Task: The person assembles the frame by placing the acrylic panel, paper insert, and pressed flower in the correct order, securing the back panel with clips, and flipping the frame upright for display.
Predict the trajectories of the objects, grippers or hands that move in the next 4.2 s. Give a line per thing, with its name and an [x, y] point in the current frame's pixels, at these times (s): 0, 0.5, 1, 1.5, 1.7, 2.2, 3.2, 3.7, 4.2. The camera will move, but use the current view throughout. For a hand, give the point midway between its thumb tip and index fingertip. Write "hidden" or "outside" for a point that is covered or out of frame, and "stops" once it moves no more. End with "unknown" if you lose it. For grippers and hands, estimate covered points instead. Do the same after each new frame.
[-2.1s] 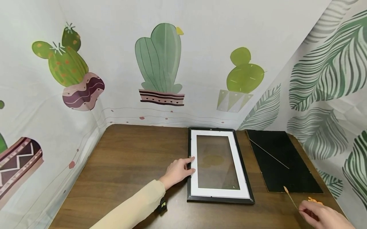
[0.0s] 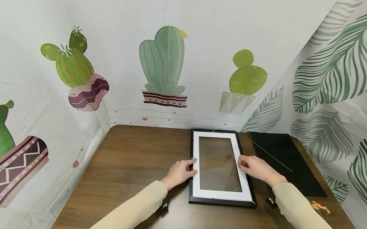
small orange pressed flower sprig: [233, 156] [227, 154] [227, 154] [225, 155] stops
right hand: [241, 167] [235, 167] [235, 166] [236, 164] [236, 164] [234, 164] stops

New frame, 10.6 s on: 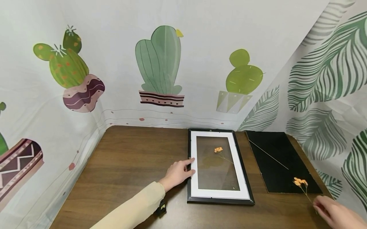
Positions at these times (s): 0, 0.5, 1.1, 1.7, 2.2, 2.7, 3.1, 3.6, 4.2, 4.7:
larger branched orange pressed flower sprig: [302, 186] [275, 171] [248, 161] [222, 155] [214, 155] [212, 157] stops
right hand: [316, 208] [290, 191] [264, 177] [238, 166] [230, 164] [229, 162] [226, 162] [228, 160] [230, 162] [232, 162]

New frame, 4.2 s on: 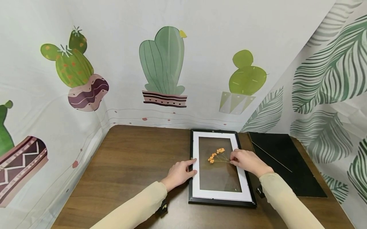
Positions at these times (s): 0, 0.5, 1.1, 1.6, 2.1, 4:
right hand: [233, 163] [234, 163] [234, 163] [238, 162] [249, 162] [319, 200]

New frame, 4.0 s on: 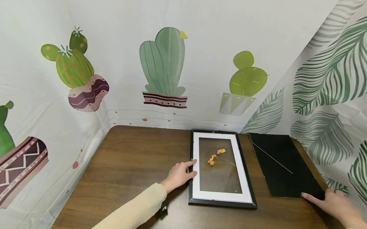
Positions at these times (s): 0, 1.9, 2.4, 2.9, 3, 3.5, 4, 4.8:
black frame back panel: [286, 165] hidden [287, 168] [288, 169] [288, 170] [281, 169] [264, 174] [243, 182]

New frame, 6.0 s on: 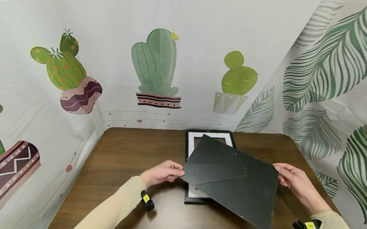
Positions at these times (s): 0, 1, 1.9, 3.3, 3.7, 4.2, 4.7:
black frame back panel: [233, 178] [224, 154] [224, 153] [222, 179] [224, 181] [218, 169] [217, 164]
left hand: [179, 176] [186, 174] [190, 181] [191, 172] [193, 186] [191, 178] [194, 171]
right hand: [275, 168] [255, 184] [247, 177] [257, 174] [253, 167] [245, 169] [245, 175]

